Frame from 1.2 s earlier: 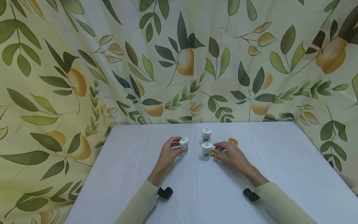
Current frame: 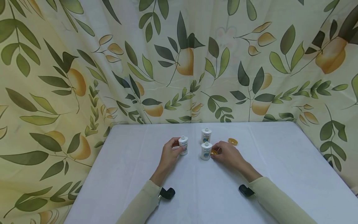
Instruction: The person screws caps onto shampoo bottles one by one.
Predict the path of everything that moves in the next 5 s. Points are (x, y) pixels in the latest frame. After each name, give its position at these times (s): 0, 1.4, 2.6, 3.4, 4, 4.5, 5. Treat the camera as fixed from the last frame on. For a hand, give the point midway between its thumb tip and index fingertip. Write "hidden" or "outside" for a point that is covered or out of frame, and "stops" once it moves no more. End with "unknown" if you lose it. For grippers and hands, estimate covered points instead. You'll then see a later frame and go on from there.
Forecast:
small white shampoo bottle: (183, 146) (179, 143) (174, 143) (183, 144) (190, 145) (194, 146) (195, 148)
yellow oval bottle cap: (214, 152) (218, 142) (219, 136) (214, 132) (208, 130) (202, 129) (198, 132)
left hand: (190, 143) (187, 140) (182, 141) (190, 142) (196, 143) (200, 144) (202, 145)
right hand: (218, 153) (223, 142) (222, 137) (217, 133) (210, 131) (208, 130) (205, 132)

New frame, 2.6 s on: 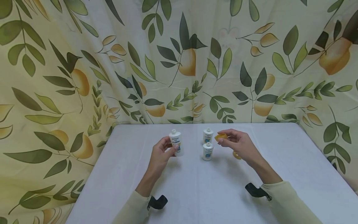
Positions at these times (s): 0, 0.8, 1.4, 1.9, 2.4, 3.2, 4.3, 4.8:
small white shampoo bottle: (176, 143) (185, 145) (191, 146) (196, 147) stops
yellow oval bottle cap: (221, 136) (215, 132) (210, 130) (203, 129) (200, 132) (199, 135) stops
left hand: (184, 142) (192, 143) (198, 143) (202, 145) stops
right hand: (224, 137) (219, 133) (212, 132) (210, 131) (207, 133) (204, 136) stops

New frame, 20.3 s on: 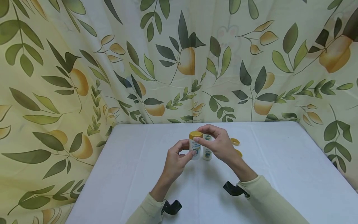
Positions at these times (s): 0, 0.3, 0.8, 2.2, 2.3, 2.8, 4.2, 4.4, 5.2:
small white shampoo bottle: (195, 148) (194, 147) (193, 148) (189, 150) (189, 150) (186, 150) (177, 152) (176, 152) (174, 152)
yellow oval bottle cap: (196, 134) (195, 134) (194, 136) (188, 140) (188, 140) (185, 140) (176, 143) (175, 143) (173, 142)
left hand: (201, 146) (200, 146) (199, 146) (194, 143) (194, 143) (191, 143) (183, 145) (181, 145) (179, 145)
right hand: (202, 136) (201, 135) (200, 136) (193, 140) (193, 141) (191, 141) (183, 143) (181, 143) (181, 142)

